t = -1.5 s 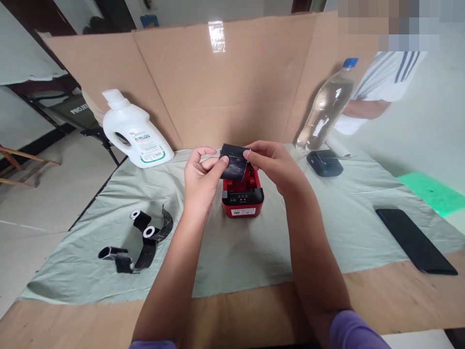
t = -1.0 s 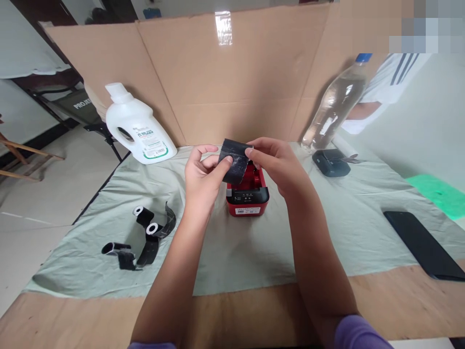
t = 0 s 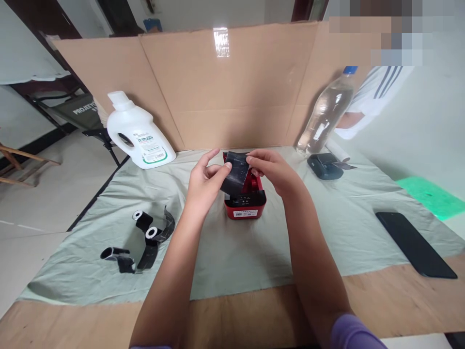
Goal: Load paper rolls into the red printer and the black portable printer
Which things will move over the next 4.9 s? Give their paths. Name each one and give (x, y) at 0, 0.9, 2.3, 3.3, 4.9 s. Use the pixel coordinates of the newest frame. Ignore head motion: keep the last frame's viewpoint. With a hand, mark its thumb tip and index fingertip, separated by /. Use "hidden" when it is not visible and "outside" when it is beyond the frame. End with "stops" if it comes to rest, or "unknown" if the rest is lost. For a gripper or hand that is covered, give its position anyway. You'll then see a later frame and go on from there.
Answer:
red printer with black lid: (245, 200) (245, 200) (245, 200) (244, 193) (151, 175)
black paper roll with white core: (238, 167) (238, 172) (247, 187) hidden hidden
left hand: (232, 163)/(220, 149) (242, 169)/(235, 163) (247, 218)/(249, 209) (225, 210)/(228, 197) (129, 180)/(139, 174)
right hand: (244, 160)/(246, 164) (245, 174)/(240, 168) (245, 180)/(243, 180) (260, 183)/(257, 170) unknown

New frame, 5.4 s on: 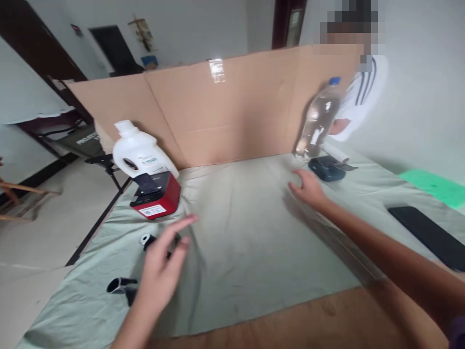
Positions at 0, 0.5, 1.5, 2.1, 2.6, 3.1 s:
black portable printer: (326, 169) (326, 169) (257, 205) stops
left hand: (190, 233)/(197, 217) (264, 256)/(267, 233) (259, 261)/(263, 246) (244, 203)/(243, 205) (244, 203)/(244, 200) unknown
right hand: (289, 185)/(290, 173) (314, 166)/(320, 155) (262, 178)/(259, 174) (266, 184)/(261, 181) stops

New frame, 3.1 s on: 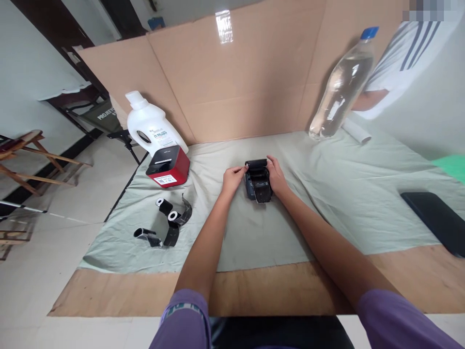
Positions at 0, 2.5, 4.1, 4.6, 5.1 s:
black paper roll with white core: (164, 206) (146, 177) (258, 175) (257, 179) hidden
right hand: (268, 161)/(264, 156) (274, 159)/(270, 154) (260, 173)/(260, 166) (259, 161)/(259, 160) (258, 173)/(258, 164)

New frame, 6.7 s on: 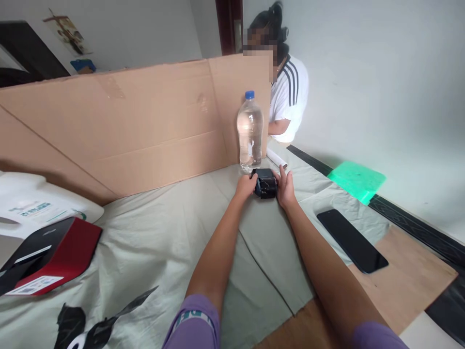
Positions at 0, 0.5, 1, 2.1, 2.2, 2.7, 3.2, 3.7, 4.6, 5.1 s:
red printer with black lid: (51, 257) (51, 257) (51, 257) (57, 253) (73, 243) (180, 234) (182, 238) (182, 238) stops
left hand: (257, 174)/(258, 185) (256, 176)/(260, 186) (253, 194)/(254, 191) (29, 266)/(35, 246) (42, 260)/(46, 239) (157, 256)/(151, 234) (156, 265)/(148, 241) (157, 265)/(150, 243) (153, 268)/(158, 254) (154, 268)/(157, 256)
right hand: (291, 169)/(279, 165) (294, 169)/(285, 162) (291, 167)/(283, 158) (45, 283)/(71, 224) (55, 276)/(84, 214) (174, 264)/(193, 213) (174, 269)/(198, 219) (177, 267)/(198, 220) stops

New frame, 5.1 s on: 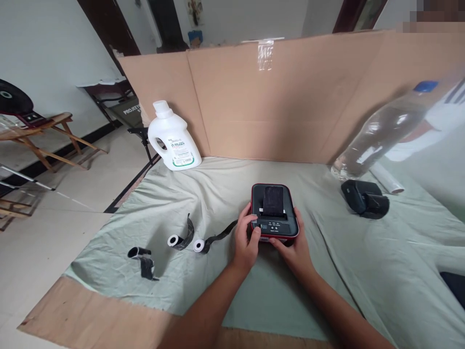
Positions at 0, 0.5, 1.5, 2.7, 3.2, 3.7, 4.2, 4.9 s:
black paper roll with white core: hidden hidden hidden (275, 203) (276, 199) (162, 224) (160, 218) (163, 225)
left hand: (256, 227)/(258, 219) (256, 225)/(256, 220) (255, 224)/(255, 222) (254, 220)/(255, 217) (256, 220)/(256, 216) (258, 217)/(256, 215) stops
right hand: (269, 236)/(293, 208) (269, 235)/(293, 207) (270, 236)/(293, 206) (272, 202)/(266, 201) (264, 207)/(267, 209) (149, 242)/(135, 241) (150, 231)/(136, 232) (151, 238)/(135, 241)

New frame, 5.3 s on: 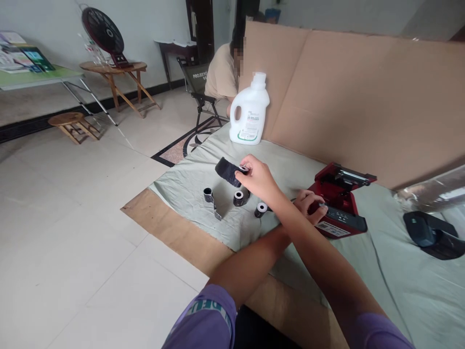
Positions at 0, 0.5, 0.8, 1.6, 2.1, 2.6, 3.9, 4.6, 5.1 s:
black paper roll with white core: (240, 173) (222, 181) stops
thin black paper roll with wide core: (209, 195) (209, 195) (211, 204) (339, 196) (331, 200) (345, 205) hidden hidden hidden
left hand: (327, 208)/(325, 204) (327, 207)/(325, 204) (326, 207)/(325, 204) (324, 207)/(324, 205) (323, 207)/(323, 204) (326, 210)/(341, 204) (324, 199)/(332, 180) (326, 201)/(331, 181) (328, 201)/(323, 177)
right hand: (236, 173)/(240, 169) (212, 180)/(212, 168) (208, 203)/(202, 196) (346, 198)/(337, 190) (337, 203)/(326, 196) (384, 182)/(371, 179) (366, 209)/(356, 193) (365, 210)/(357, 197) (365, 209)/(360, 195)

